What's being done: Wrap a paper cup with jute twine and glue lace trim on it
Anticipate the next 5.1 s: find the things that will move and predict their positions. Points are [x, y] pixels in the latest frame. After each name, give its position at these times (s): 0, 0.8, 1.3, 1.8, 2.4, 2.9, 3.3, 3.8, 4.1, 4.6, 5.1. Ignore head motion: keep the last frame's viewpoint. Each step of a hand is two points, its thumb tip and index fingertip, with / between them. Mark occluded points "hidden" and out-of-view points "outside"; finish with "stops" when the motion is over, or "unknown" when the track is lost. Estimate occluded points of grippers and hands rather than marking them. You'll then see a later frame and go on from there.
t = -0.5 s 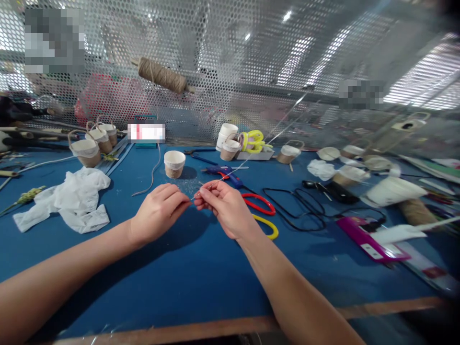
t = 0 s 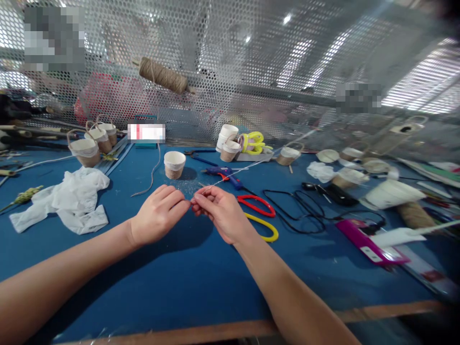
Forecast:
thin silver wire strands: [243, 169] [239, 168] [241, 170] [240, 169] [233, 172] [233, 172] [234, 173] stops
left hand: [189, 206]/[185, 211] [194, 201]/[189, 208] [191, 207]/[191, 202] [193, 202]/[190, 205] [193, 206]/[191, 201] [195, 200]/[188, 207] [191, 206]/[195, 200] [192, 202]/[190, 207] [197, 200]/[188, 209] [190, 203]/[189, 204] [197, 202]/[188, 209]
right hand: [192, 194]/[197, 196] [198, 192]/[201, 193] [201, 189]/[206, 190] stops

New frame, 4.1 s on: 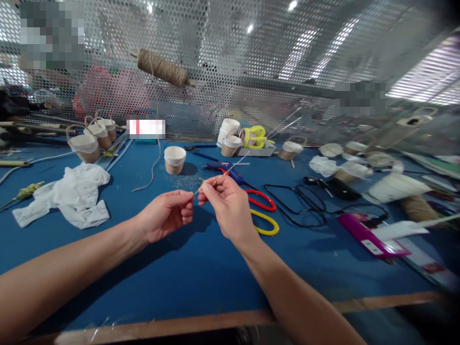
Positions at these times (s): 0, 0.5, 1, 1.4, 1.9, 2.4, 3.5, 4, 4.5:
thin silver wire strands: [237, 163] [235, 166] [238, 165] [239, 163] [238, 163] [230, 165] [215, 164] [215, 173] [215, 176]
left hand: [198, 194]/[189, 203] [191, 197]/[190, 198] [197, 195]/[189, 203] [198, 197]/[191, 202] [199, 206]/[189, 209] [197, 202]/[187, 210] [198, 203]/[185, 205] [201, 208]/[188, 209] [201, 207]/[191, 210]
right hand: [202, 182]/[207, 186] [202, 182]/[207, 185] [204, 182]/[206, 185] [205, 181]/[208, 185] [202, 184]/[205, 189] [199, 187]/[203, 189] [197, 184]/[198, 189] [195, 193]/[201, 196] [196, 193]/[202, 198]

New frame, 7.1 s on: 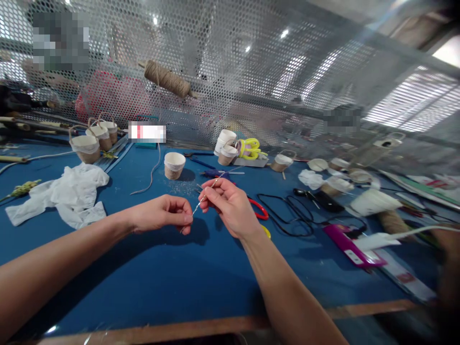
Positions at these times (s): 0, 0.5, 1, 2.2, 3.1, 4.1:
thin silver wire strands: [210, 189] [202, 197] [204, 195] [206, 194] [209, 193] [200, 200]
left hand: [198, 219]/[187, 223] [204, 211]/[193, 216] [201, 212]/[191, 218] [198, 214]/[194, 216] [216, 216]/[201, 224] [190, 217]/[188, 216]
right hand: [204, 187]/[206, 187] [198, 193]/[200, 194] [203, 188]/[204, 189] [204, 187]/[203, 192] [207, 192]/[200, 188] [199, 192]/[200, 197]

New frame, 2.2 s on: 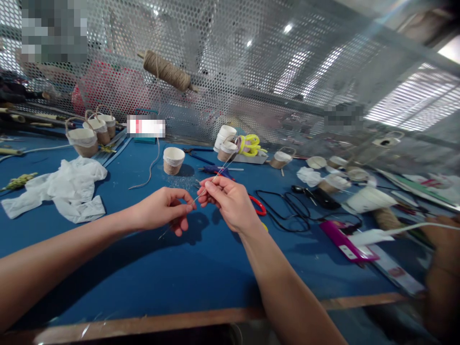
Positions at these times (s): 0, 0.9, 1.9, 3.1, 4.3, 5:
left hand: [197, 209]/[193, 211] [215, 210]/[200, 218] [189, 211]/[187, 210] [190, 194]/[190, 195] [189, 186]/[186, 200] [191, 194]/[193, 190]
right hand: [204, 181]/[202, 186] [207, 187]/[199, 182] [199, 187]/[199, 191] [204, 181]/[206, 185] [219, 171]/[221, 178] [210, 178]/[213, 182]

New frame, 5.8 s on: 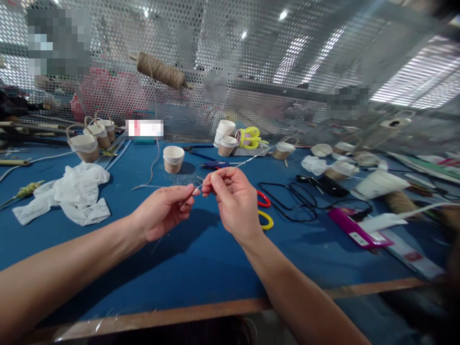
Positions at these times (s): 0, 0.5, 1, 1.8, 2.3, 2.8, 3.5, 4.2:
left hand: [195, 185]/[197, 195] [188, 193]/[194, 199] [195, 187]/[189, 189] [190, 199]/[195, 201] [192, 191]/[193, 188] [197, 189]/[196, 195] [193, 200]/[196, 199] [196, 185]/[190, 193]

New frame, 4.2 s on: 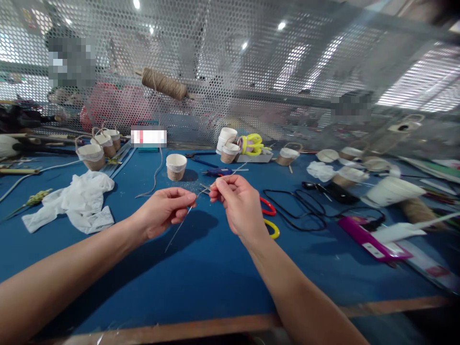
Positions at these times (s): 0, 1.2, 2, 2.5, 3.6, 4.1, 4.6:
thin silver wire strands: [206, 188] [200, 193] [200, 195] [202, 194] [203, 191] [205, 189] [201, 192]
left hand: [198, 194]/[192, 202] [191, 197]/[195, 201] [189, 202]/[195, 203] [196, 196]/[194, 198] [195, 201]/[196, 196] [184, 181]/[174, 171] [192, 204]/[197, 199]
right hand: [216, 178]/[218, 182] [211, 181]/[212, 187] [201, 190]/[206, 192] [207, 186]/[211, 188] [207, 185]/[214, 186] [212, 179]/[218, 182] [205, 184]/[211, 188]

